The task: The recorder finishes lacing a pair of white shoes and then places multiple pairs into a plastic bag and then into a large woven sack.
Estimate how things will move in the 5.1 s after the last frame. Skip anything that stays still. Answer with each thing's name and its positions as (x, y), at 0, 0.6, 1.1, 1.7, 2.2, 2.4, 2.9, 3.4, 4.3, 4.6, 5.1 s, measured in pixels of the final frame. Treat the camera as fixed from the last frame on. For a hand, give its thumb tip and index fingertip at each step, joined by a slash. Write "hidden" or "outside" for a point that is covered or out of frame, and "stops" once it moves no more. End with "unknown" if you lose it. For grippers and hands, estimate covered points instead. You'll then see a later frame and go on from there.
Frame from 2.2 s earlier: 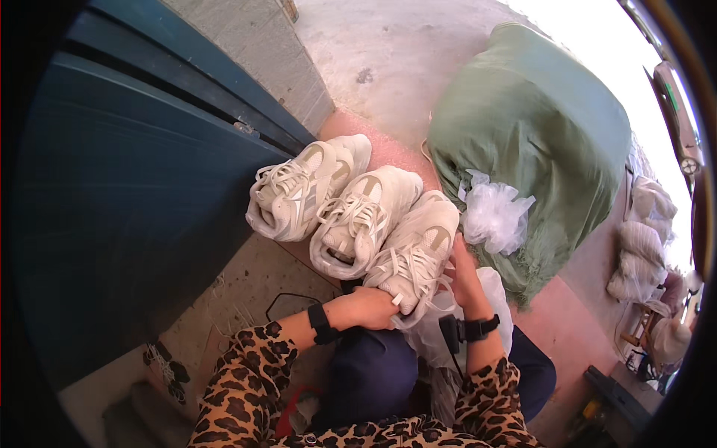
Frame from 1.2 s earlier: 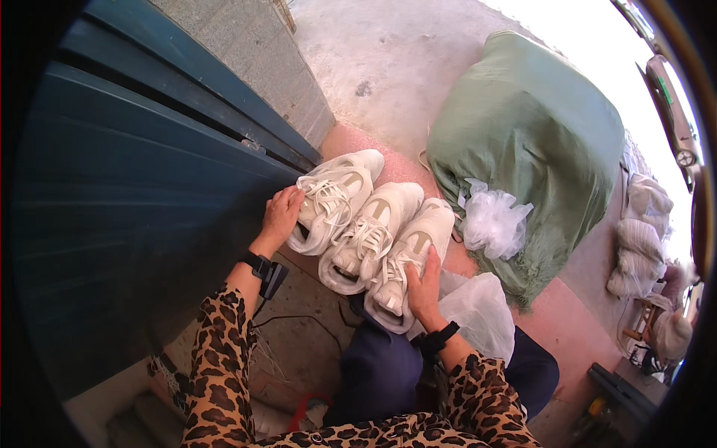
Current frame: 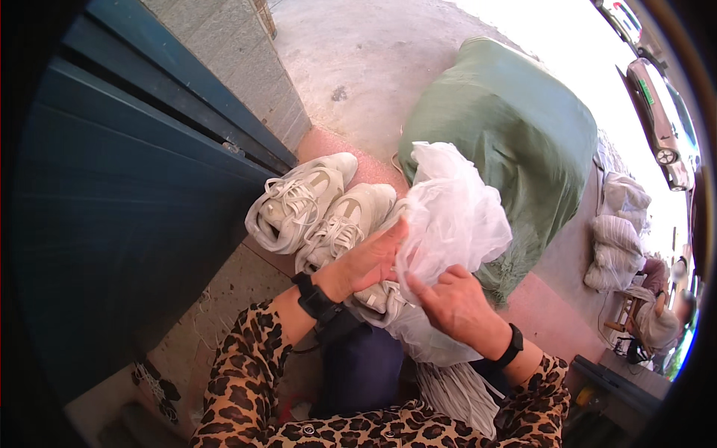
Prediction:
large translucent plastic bag: (450, 218) (346, 270) (348, 288) (331, 283) (321, 312) (311, 331) (312, 304) (435, 294) (330, 363) (352, 328) (353, 256)
left hand: (410, 230)/(423, 240) (305, 272)/(329, 253) (162, 262)/(175, 259) (228, 284)/(208, 260) (279, 224)/(316, 238) (234, 173)/(276, 176) (165, 422)/outside (181, 276)/(207, 265) (132, 273)/(173, 253) (239, 259)/(240, 261) (235, 211)/(255, 226)
right hand: (429, 300)/(414, 275) (456, 253)/(472, 227) (580, 197)/(574, 186) (485, 298)/(477, 292) (387, 421)/(369, 398) (449, 363)/(415, 372) (414, 222)/(394, 224) (546, 186)/(533, 179) (446, 334)/(436, 331) (406, 325)/(399, 322) (420, 321)/(416, 310)

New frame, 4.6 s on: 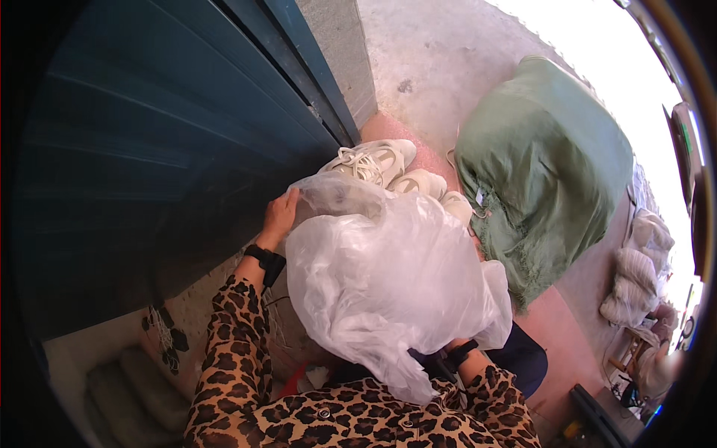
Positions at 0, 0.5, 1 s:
large translucent plastic bag: (387, 274) (401, 211) (427, 177)
left hand: (297, 191)/(296, 197) (302, 153)/(315, 172) (293, 107)/(319, 114)
right hand: (434, 289)/(427, 286) (448, 287)/(445, 279) (544, 267)/(550, 246)

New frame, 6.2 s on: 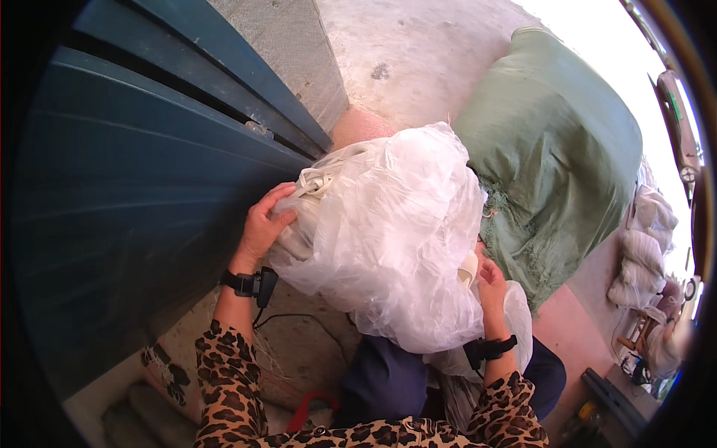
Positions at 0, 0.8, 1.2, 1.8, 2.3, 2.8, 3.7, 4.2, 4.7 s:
large translucent plastic bag: (387, 235) (382, 231) (336, 322) (335, 285) (365, 272) stops
left hand: (291, 205)/(295, 189) (314, 161)/(316, 167) (310, 165)/(311, 166) (309, 166)/(308, 163) (336, 158)/(334, 159) (279, 193)/(290, 203) (292, 205)/(306, 204) (287, 212)/(297, 209) (288, 213)/(301, 213)
right hand: (475, 274)/(478, 263) (432, 306)/(432, 262) (395, 320)/(379, 287) (397, 304)/(393, 275) (481, 240)/(485, 248) (472, 278)/(473, 267) (472, 254)/(464, 252) (471, 255)/(474, 251) (461, 279)/(459, 278)

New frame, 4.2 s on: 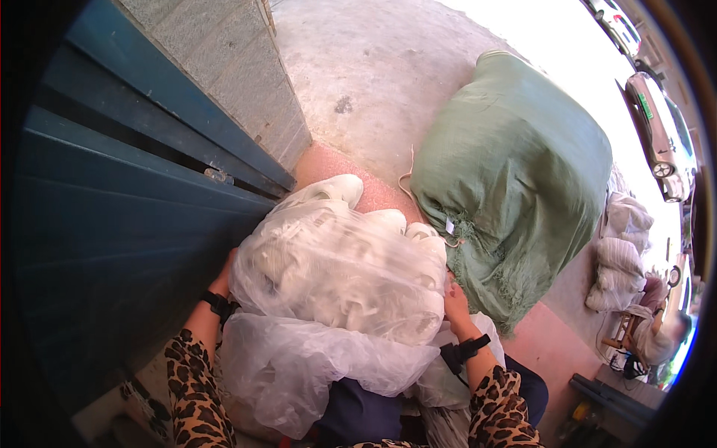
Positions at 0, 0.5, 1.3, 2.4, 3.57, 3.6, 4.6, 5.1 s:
stack of white sneaker uppers: (294, 237) (294, 237) (294, 237) (294, 237) (294, 237) (294, 237) (294, 237) (342, 252)
stack of white sneaker uppers: (358, 269) (358, 269) (358, 269) (358, 269) (358, 269) (358, 269) (358, 269) (401, 277)
stack of white sneaker uppers: (419, 282) (419, 282) (419, 282) (419, 282) (419, 282) (419, 282) (419, 282) (457, 296)
large translucent plastic bag: (334, 308) (338, 307) (341, 301) (342, 304) (371, 309) (368, 311) (370, 310) (374, 310)
left hand: (254, 251)/(263, 248) (254, 253)/(267, 253) (244, 265)/(263, 270) (263, 221)/(278, 225) (282, 231)/(284, 235) (281, 231)/(283, 236) (292, 231)/(290, 239) (288, 317)/(302, 320)
right hand: (441, 286)/(445, 281) (433, 309)/(431, 309) (460, 290)/(452, 291) (446, 288)/(435, 288) (485, 281)/(475, 281) (484, 281)/(476, 281) (467, 301)/(467, 295) (467, 317)/(449, 317)

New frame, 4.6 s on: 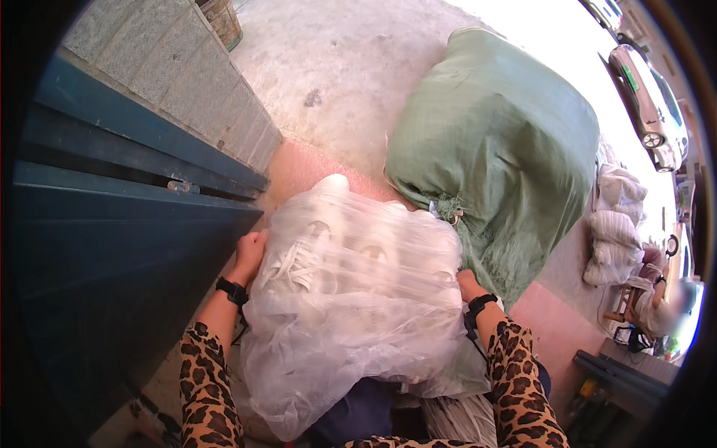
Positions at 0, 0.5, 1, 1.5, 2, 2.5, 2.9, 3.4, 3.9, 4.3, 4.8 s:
stack of white sneaker uppers: (308, 246) (303, 246) (294, 223) (281, 228) (284, 232) (293, 228) (307, 222) (303, 222) (309, 224) (309, 224) (316, 216)
stack of white sneaker uppers: (370, 267) (369, 267) (359, 248) (349, 257) (347, 262) (352, 254) (358, 248) (356, 249) (347, 251) stops
stack of white sneaker uppers: (431, 280) (433, 282) (424, 266) (416, 273) (411, 274) (411, 267) (410, 261) (406, 261) (397, 251) stops
large translucent plastic bag: (353, 305) (354, 306) (340, 288) (337, 290) (333, 289) (340, 287) (350, 287) (344, 286) (350, 283) (350, 284) (332, 280)
left hand: (264, 234)/(264, 242) (269, 321)/(285, 322) (267, 296)/(284, 295) (264, 286)/(284, 281) (246, 221)/(260, 221) (282, 197)/(278, 190) (313, 182)/(308, 175) (298, 178)/(296, 180) (302, 175)/(298, 180) (307, 185)/(302, 190) (314, 195)/(311, 200)
right hand: (454, 285)/(453, 280) (452, 303)/(434, 304) (437, 295)/(415, 295) (432, 283)/(428, 285) (440, 256)/(425, 261) (447, 237)/(422, 243) (438, 238)/(426, 254) (435, 226)/(433, 226) (421, 222)/(422, 217) (379, 182)/(392, 186) (330, 166)/(351, 151)

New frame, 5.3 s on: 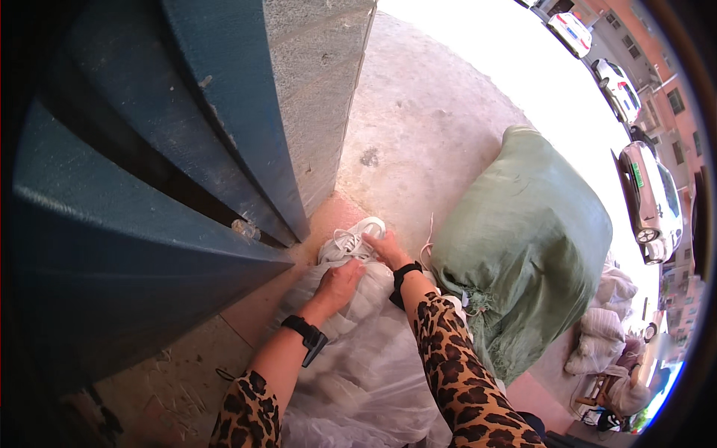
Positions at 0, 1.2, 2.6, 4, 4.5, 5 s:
stack of white sneaker uppers: (342, 280) (343, 276) (338, 313) (344, 316) (316, 326) (324, 325)
stack of white sneaker uppers: (402, 335) (402, 335) (402, 335) (402, 335) (377, 354) (383, 361)
large translucent plastic bag: (358, 358) (364, 358) (366, 372) (383, 373) (368, 399) (359, 394)
left hand: (362, 269)/(358, 270) (369, 274)/(367, 273) (371, 273)/(375, 278) (373, 272)/(373, 283) (336, 316)/(336, 327) (384, 321)/(374, 311)
right hand: (364, 240)/(378, 235) (361, 248)/(364, 240) (376, 292)/(364, 286) (440, 293)/(438, 305) (412, 347)/(406, 351) (399, 372)/(399, 372)

